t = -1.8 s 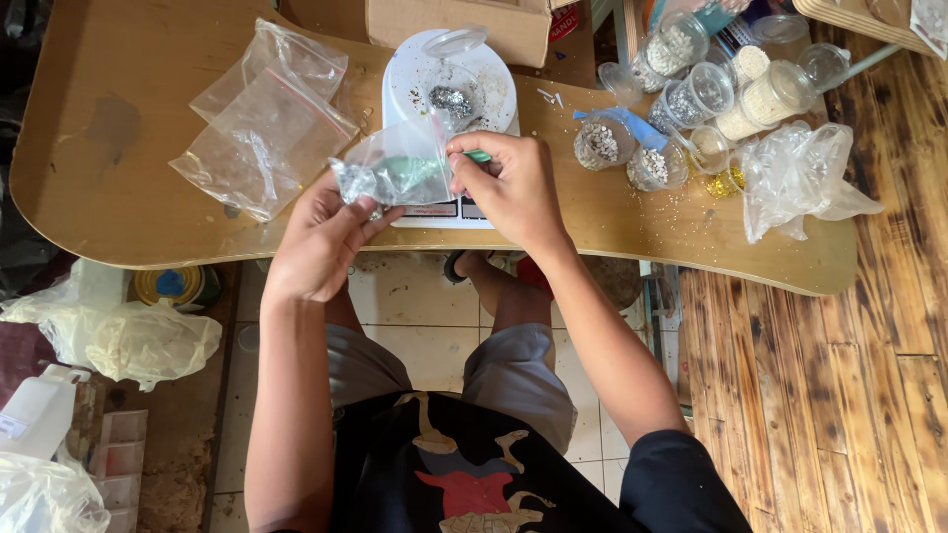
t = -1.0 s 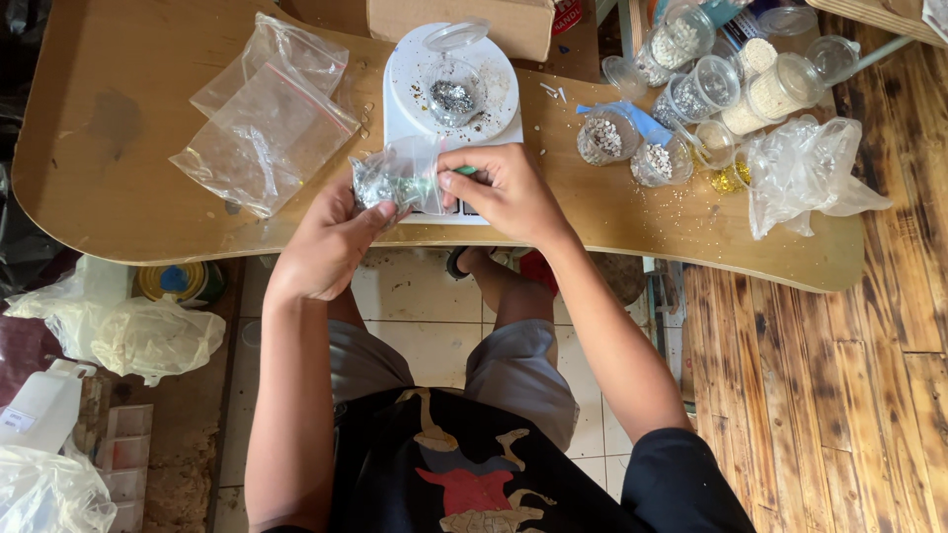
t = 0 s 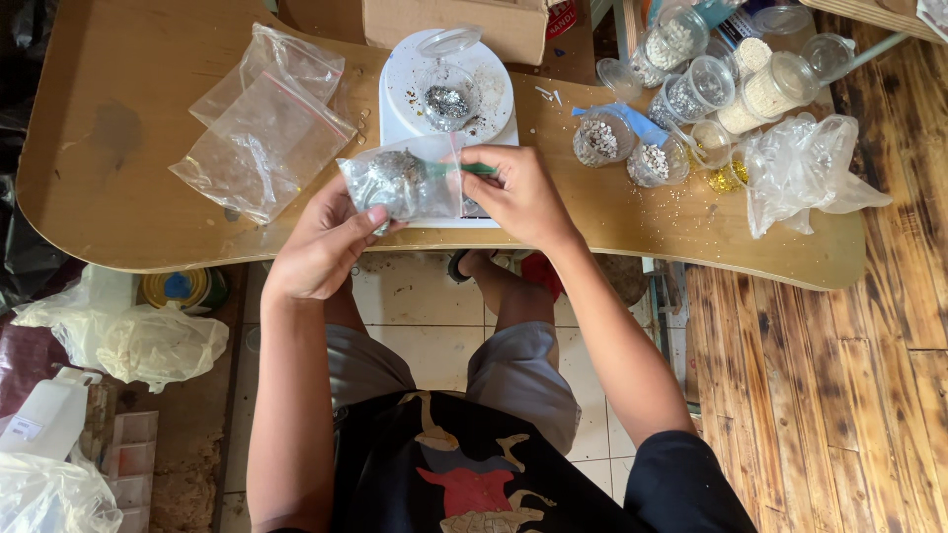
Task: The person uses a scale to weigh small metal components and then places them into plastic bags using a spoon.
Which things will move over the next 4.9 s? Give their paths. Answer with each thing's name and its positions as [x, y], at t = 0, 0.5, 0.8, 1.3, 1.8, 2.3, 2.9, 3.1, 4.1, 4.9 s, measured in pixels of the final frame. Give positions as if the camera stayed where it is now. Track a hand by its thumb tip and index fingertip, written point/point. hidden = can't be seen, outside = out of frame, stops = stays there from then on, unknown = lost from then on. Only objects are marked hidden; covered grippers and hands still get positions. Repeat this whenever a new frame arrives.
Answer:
clear zip bag of silver pieces: [400, 179] [407, 150] [400, 113] [394, 107] [387, 108] [377, 102] [375, 97] [372, 99] [365, 95] [356, 92]
green plastic spoon: [441, 169] [457, 144] [460, 112] [458, 106] [465, 105] [477, 99] [488, 90] [488, 86] [489, 75] [479, 79]
left hand: [382, 205]/[388, 180] [368, 138]/[385, 128] [361, 99]/[375, 92] [357, 95]/[367, 88] [347, 91]/[362, 94] [335, 81]/[357, 82] [331, 83]/[353, 79] [327, 84]/[350, 79] [315, 82]/[341, 79] [307, 80]/[335, 72]
right hand: [461, 171]/[448, 174] [472, 152]/[458, 139] [480, 126]/[468, 112] [477, 118]/[465, 104] [486, 118]/[473, 102] [497, 111]/[484, 96] [505, 99]/[496, 87] [504, 101]/[495, 90] [512, 89]/[500, 70] [503, 90]/[483, 70]

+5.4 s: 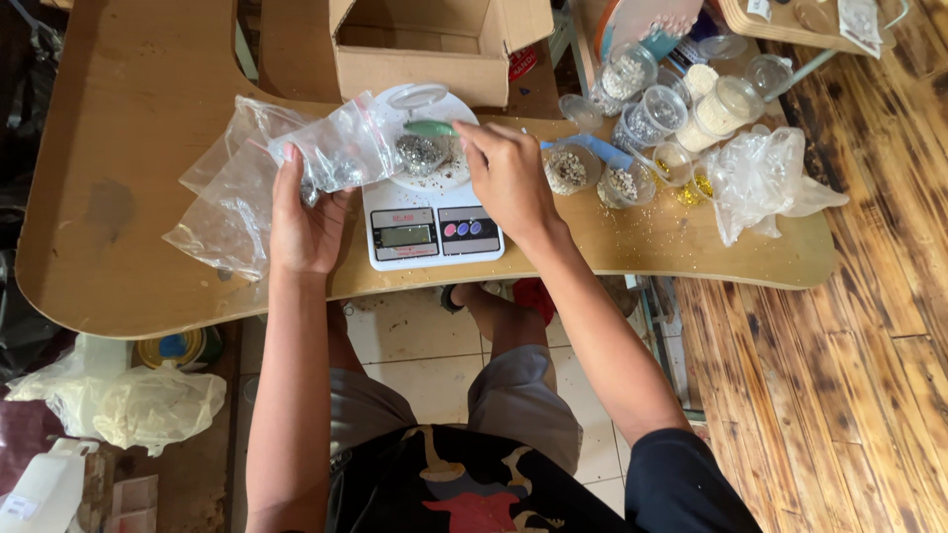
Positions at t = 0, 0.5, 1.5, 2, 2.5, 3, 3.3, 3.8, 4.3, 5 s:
clear zip bag of silver pieces: [336, 150] [334, 148] [357, 159] [380, 167] [379, 177] [378, 181] [375, 181] [377, 176] [384, 188] [381, 177]
green plastic spoon: [447, 129] [451, 124] [443, 151] [407, 166] [402, 184] [400, 184] [400, 186] [404, 185] [403, 193] [410, 176]
left hand: [291, 139]/[312, 137] [286, 139]/[308, 137] [310, 163]/[321, 139] [320, 158]/[365, 131] [319, 158]/[366, 144] [319, 156]/[360, 157] [319, 151]/[363, 153] [312, 151]/[363, 156] [332, 160]/[385, 174] [328, 160]/[360, 159]
right hand: [467, 139]/[446, 123] [479, 135]/[464, 119] [465, 151]/[449, 145] [430, 170]/[415, 171] [409, 181]/[406, 200] [413, 196]/[401, 183] [416, 191]/[405, 182] [429, 181]/[411, 177] [414, 189]/[401, 196] [428, 179]/[416, 178]

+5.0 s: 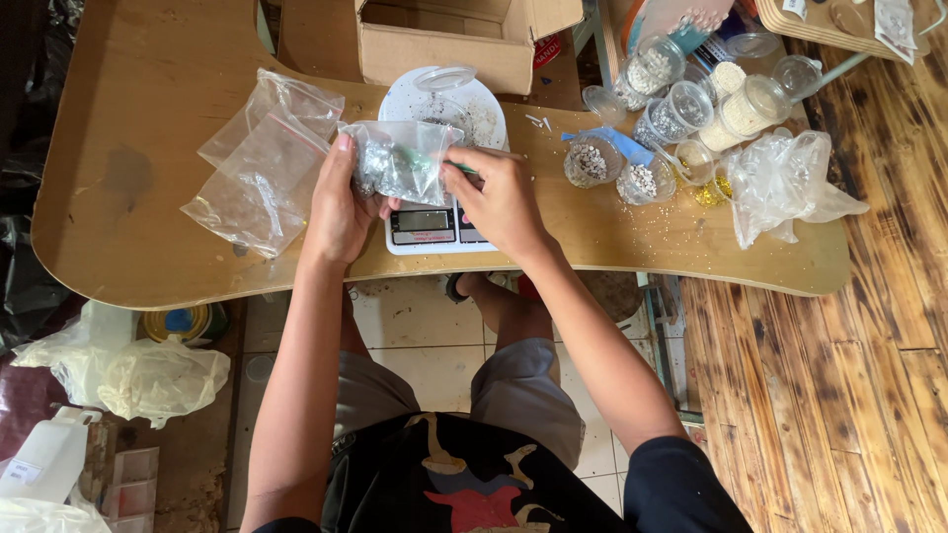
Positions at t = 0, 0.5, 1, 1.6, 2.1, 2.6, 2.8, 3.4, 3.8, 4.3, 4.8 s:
clear zip bag of silver pieces: [400, 160] [393, 154] [384, 151] [376, 150] [372, 148] [368, 147] [368, 148] [368, 146] [368, 140] [359, 125] [376, 88]
green plastic spoon: [431, 160] [443, 158] [455, 154] [471, 150] [479, 135] [479, 118] [478, 115] [481, 116] [482, 112] [479, 118] [489, 121]
left hand: [348, 140]/[379, 140] [361, 138]/[371, 130] [351, 139]/[355, 128] [348, 142]/[350, 127] [344, 142]/[347, 126] [340, 142]/[339, 124] [340, 143]/[339, 123] [340, 140]/[341, 122] [335, 138]/[335, 119] [322, 123]/[322, 103] [363, 84]/[334, 46]
right hand: [449, 165]/[437, 163] [466, 159]/[452, 155] [475, 161]/[463, 156] [486, 154]/[477, 147] [497, 139]/[487, 132] [497, 125]/[487, 116] stops

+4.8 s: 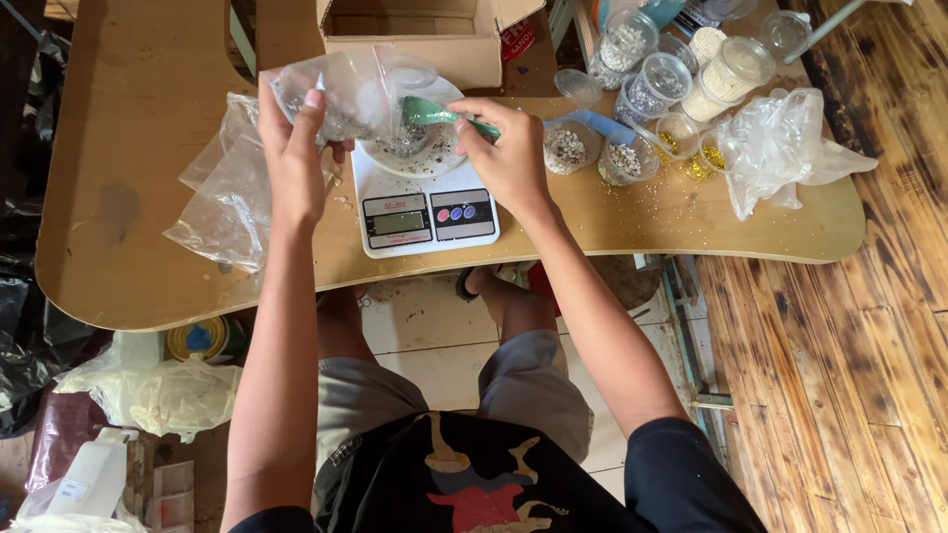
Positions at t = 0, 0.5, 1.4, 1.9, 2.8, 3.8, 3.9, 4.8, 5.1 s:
clear zip bag of silver pieces: [335, 98] [320, 92] [369, 131] [395, 137] [366, 141] [365, 145] [365, 145] [362, 157] [367, 157]
green plastic spoon: [449, 117] [446, 100] [415, 147] [437, 152] [430, 149] [439, 135] [429, 141] [391, 170] [388, 160]
left hand: [317, 95]/[291, 61] [290, 98]/[286, 91] [335, 138]/[340, 123] [355, 189]/[350, 158] [338, 169]/[333, 136] [338, 172]/[330, 139] [338, 172]/[331, 140] [316, 157]/[352, 139] [317, 159]/[347, 146]
right hand: [461, 123]/[447, 108] [465, 108]/[455, 93] [421, 139]/[412, 137] [443, 143]/[437, 141] [442, 143]/[445, 146] [436, 119]/[438, 131] [427, 125]/[428, 135] [397, 157]/[394, 162] [413, 149]/[410, 150]

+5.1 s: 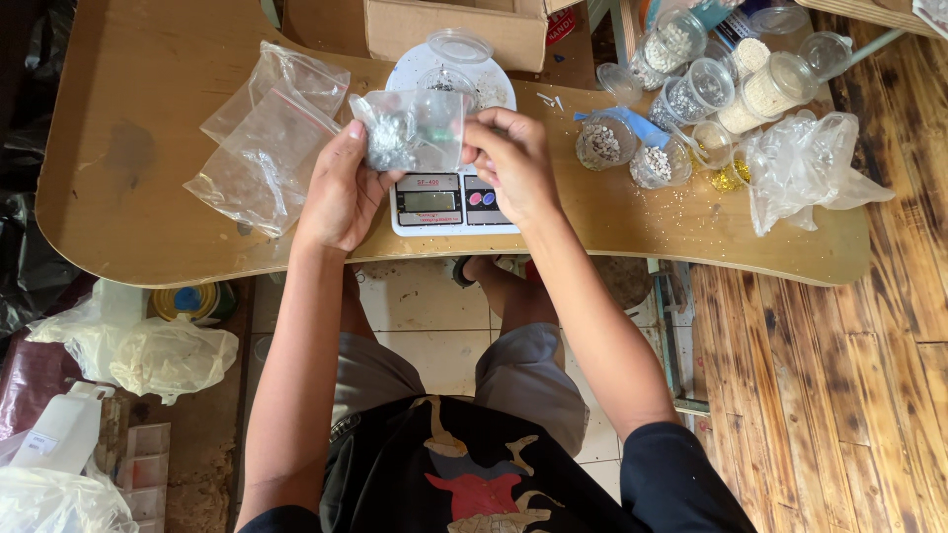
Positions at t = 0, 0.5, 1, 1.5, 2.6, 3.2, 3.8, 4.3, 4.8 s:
clear zip bag of silver pieces: [407, 130] [409, 126] [399, 120] [389, 105] [363, 89] [361, 87] [356, 85] stops
green plastic spoon: [432, 136] [454, 136] [468, 129] [479, 106] [492, 89] [494, 89] [498, 84] [497, 85] [481, 96]
left hand: [357, 126]/[388, 115] [353, 121]/[383, 112] [343, 120]/[370, 109] [337, 114]/[355, 107] [313, 111]/[329, 90] [308, 109]/[327, 94] [306, 110]/[323, 95] [302, 110]/[316, 85] [301, 111]/[316, 91]
right hand: [460, 127]/[456, 128] [468, 127]/[468, 133] [496, 118]/[495, 124] [495, 101]/[498, 109] [511, 88]/[510, 94] [511, 86]/[512, 95] [513, 84]/[512, 89] [510, 86]/[511, 88] [487, 93]/[490, 106]

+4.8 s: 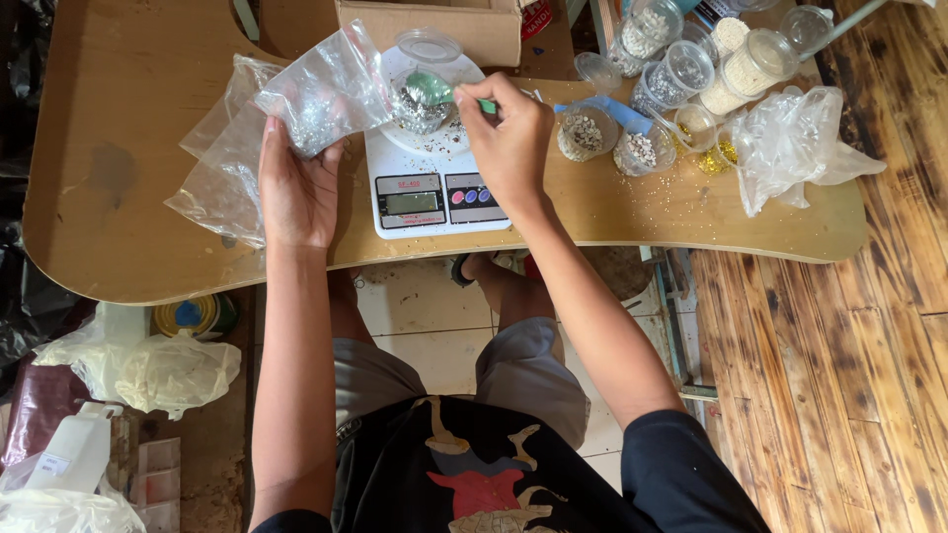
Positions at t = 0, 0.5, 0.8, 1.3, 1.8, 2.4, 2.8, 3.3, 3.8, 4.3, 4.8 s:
clear zip bag of silver pieces: [324, 90] [323, 89] [324, 90] [325, 90] [339, 82] [362, 42] [364, 29] [364, 30] [338, 43] [299, 70] [290, 72]
green plastic spoon: [452, 95] [461, 91] [453, 94] [457, 94] [487, 73] [481, 81] [486, 83] [487, 84] [467, 94] [455, 87] [449, 94]
left hand: [277, 121]/[290, 100] [275, 121]/[289, 102] [276, 121]/[289, 99] [276, 120]/[290, 98] [285, 99]/[302, 88] [312, 36]/[331, 43] outside/[319, 51] outside/[304, 52] [303, 37]/[307, 38] [241, 84]/[247, 68] [233, 84]/[248, 66]
right hand: [457, 91]/[461, 104] [465, 89]/[468, 103] [457, 90]/[460, 103] [464, 91]/[464, 102] [503, 76]/[498, 78] [497, 80]/[495, 87] [500, 82]/[500, 91] [503, 84]/[501, 89] [490, 98]/[478, 91] [486, 119]/[472, 91] [475, 132]/[468, 106]

